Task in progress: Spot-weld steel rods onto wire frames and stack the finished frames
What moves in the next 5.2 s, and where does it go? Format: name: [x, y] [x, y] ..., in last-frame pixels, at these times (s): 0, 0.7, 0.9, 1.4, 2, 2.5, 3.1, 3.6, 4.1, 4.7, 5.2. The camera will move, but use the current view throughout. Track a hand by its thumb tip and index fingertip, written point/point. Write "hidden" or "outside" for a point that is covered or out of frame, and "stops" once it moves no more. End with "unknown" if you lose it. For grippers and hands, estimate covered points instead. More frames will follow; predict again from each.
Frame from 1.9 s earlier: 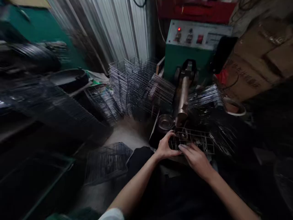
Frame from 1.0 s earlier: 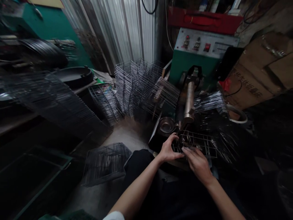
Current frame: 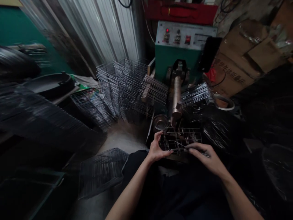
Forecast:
rectangular wire basket frame: [180, 141] [175, 139] [174, 137] [171, 134] [169, 126] [169, 126] [171, 146] [175, 148] [176, 139] [173, 132] [170, 127]
handful of thin steel rods: [198, 151] [183, 145] [182, 142] [181, 136] [179, 130] [200, 145] [196, 163] [178, 152] [181, 144] [179, 138] [178, 130]
left hand: [172, 151]/[164, 133] [163, 152]/[155, 131] [162, 150]/[154, 129] [161, 143]/[154, 124] [160, 131]/[154, 117] [160, 142]/[154, 122] [155, 155]/[153, 132] [171, 157]/[169, 135] [171, 147]/[168, 128] [171, 137]/[166, 120] [169, 127]/[165, 111]
right hand: [190, 149]/[185, 147] [184, 149]/[176, 144] [181, 146]/[174, 141] [179, 138]/[174, 135] [177, 126]/[177, 127] [196, 145]/[197, 143] [200, 165]/[197, 162] [175, 155]/[171, 153] [179, 147]/[172, 142] [177, 135]/[176, 135] [178, 127]/[176, 127]

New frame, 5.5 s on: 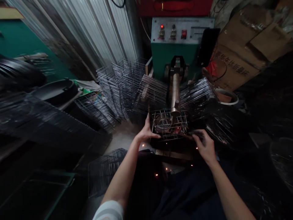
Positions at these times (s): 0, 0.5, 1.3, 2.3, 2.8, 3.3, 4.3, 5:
rectangular wire basket frame: [170, 125] [175, 147] [176, 137] [173, 131] [169, 126] [171, 125] [176, 141] [176, 135]
handful of thin steel rods: [197, 136] [194, 154] [180, 144] [181, 137] [179, 127] [200, 135] [182, 145] [182, 137]
left hand: [162, 136]/[151, 112] [161, 154]/[160, 131] [174, 149]/[172, 119] [174, 136]/[169, 107] [172, 128]/[168, 100] [161, 138]/[153, 120] [171, 150]/[168, 122] [172, 143]/[167, 115]
right hand: [192, 134]/[192, 133] [189, 152]/[188, 151] [182, 148]/[174, 142] [179, 133]/[176, 132] [178, 124]/[177, 125] [195, 133]/[200, 129] [181, 151]/[174, 144] [179, 142]/[173, 138]

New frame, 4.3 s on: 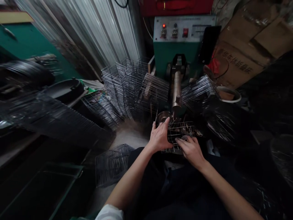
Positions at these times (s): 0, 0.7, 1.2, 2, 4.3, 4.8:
rectangular wire basket frame: [177, 136] [177, 131] [176, 130] [173, 122] [173, 120] [174, 120]
handful of thin steel rods: [182, 140] [183, 133] hidden hidden hidden hidden
left hand: [173, 145]/[169, 117] [173, 138]/[169, 111] [173, 134]/[168, 108] [172, 121]/[168, 98] [161, 148]/[159, 138] [168, 124]/[164, 107]
right hand: [181, 145]/[175, 139] [180, 136]/[174, 133] [178, 133]/[175, 130] [180, 119]/[181, 119] unknown

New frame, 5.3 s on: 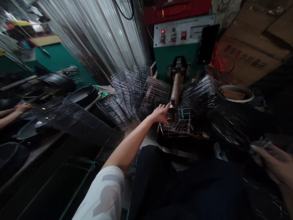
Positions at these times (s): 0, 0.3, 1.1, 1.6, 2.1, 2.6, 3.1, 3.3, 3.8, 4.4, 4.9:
rectangular wire basket frame: [176, 122] [175, 134] [165, 137] [164, 134] [164, 135] [165, 130] [165, 127] [166, 125] [164, 126] [165, 131] [178, 142]
handful of thin steel rods: [260, 145] [214, 145] [182, 143] [180, 140] [180, 138] [179, 131] [181, 126] [180, 125] [192, 133] [201, 144] [197, 145]
left hand: [168, 126]/[170, 108] [165, 141]/[167, 113] [152, 145]/[153, 119] [151, 142]/[151, 116] [152, 142]/[151, 116] [154, 135]/[152, 112] [155, 129]/[152, 107] [155, 129]/[152, 107] [152, 140]/[145, 121] [153, 145]/[153, 130] [165, 148]/[169, 124]
right hand: [245, 143]/[244, 142] [203, 142]/[198, 138] [177, 140]/[173, 134] [175, 138]/[171, 132] [175, 136]/[172, 131] [174, 128]/[173, 127] [176, 124]/[176, 125] [176, 123]/[175, 124] [189, 134]/[189, 132] [196, 143]/[197, 141] [190, 145]/[195, 144]

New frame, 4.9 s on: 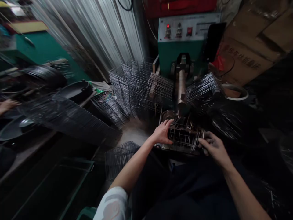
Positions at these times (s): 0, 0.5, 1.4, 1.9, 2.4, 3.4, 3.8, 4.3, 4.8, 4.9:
rectangular wire basket frame: [182, 137] [185, 146] [184, 142] [192, 138] [194, 133] [191, 127] [188, 125] [185, 122] [184, 118] [184, 118]
handful of thin steel rods: [206, 139] [192, 143] [189, 139] [189, 141] [187, 136] [184, 128] [186, 129] [186, 125] [187, 120] [186, 119]
left hand: [172, 143]/[175, 120] [183, 150]/[179, 120] [180, 150]/[176, 127] [185, 146]/[178, 125] [185, 142]/[177, 122] [184, 134]/[177, 116] [182, 131]/[175, 114] [181, 127]/[175, 112] [180, 122]/[174, 107] [180, 121]/[173, 107]
right hand: [200, 139]/[203, 138] [187, 144]/[186, 144] [184, 144]/[182, 139] [189, 143]/[185, 144] [188, 139]/[182, 134] [186, 132]/[177, 129] [183, 127]/[179, 126] [181, 123]/[182, 124] [184, 118]/[183, 119] [183, 118]/[183, 119]

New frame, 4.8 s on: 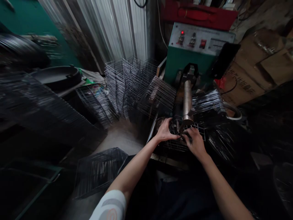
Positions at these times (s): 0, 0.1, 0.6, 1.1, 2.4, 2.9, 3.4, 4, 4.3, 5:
rectangular wire basket frame: [184, 134] [184, 133] [178, 133] [184, 133] [170, 148] [196, 158] [194, 151] [192, 148] [190, 148] [189, 141]
handful of thin steel rods: [187, 137] [187, 135] [198, 140] [203, 157] [207, 178] [188, 158] [186, 155] [184, 150] [187, 153] [186, 142]
left hand: [179, 137]/[174, 119] [178, 136]/[173, 118] [170, 145]/[158, 124] [171, 147]/[164, 132] [158, 160]/[154, 138] [183, 165]/[178, 137] [183, 160]/[177, 134] [181, 153]/[175, 129] [181, 153]/[175, 130] [180, 144]/[175, 124]
right hand: [184, 134]/[183, 135] [184, 133]/[183, 135] [193, 139]/[190, 137] [198, 155]/[199, 151] [209, 177]/[203, 170] [186, 164]/[180, 158] [187, 160]/[179, 155] [184, 152]/[177, 149] [185, 151]/[178, 148] [182, 141]/[181, 140]

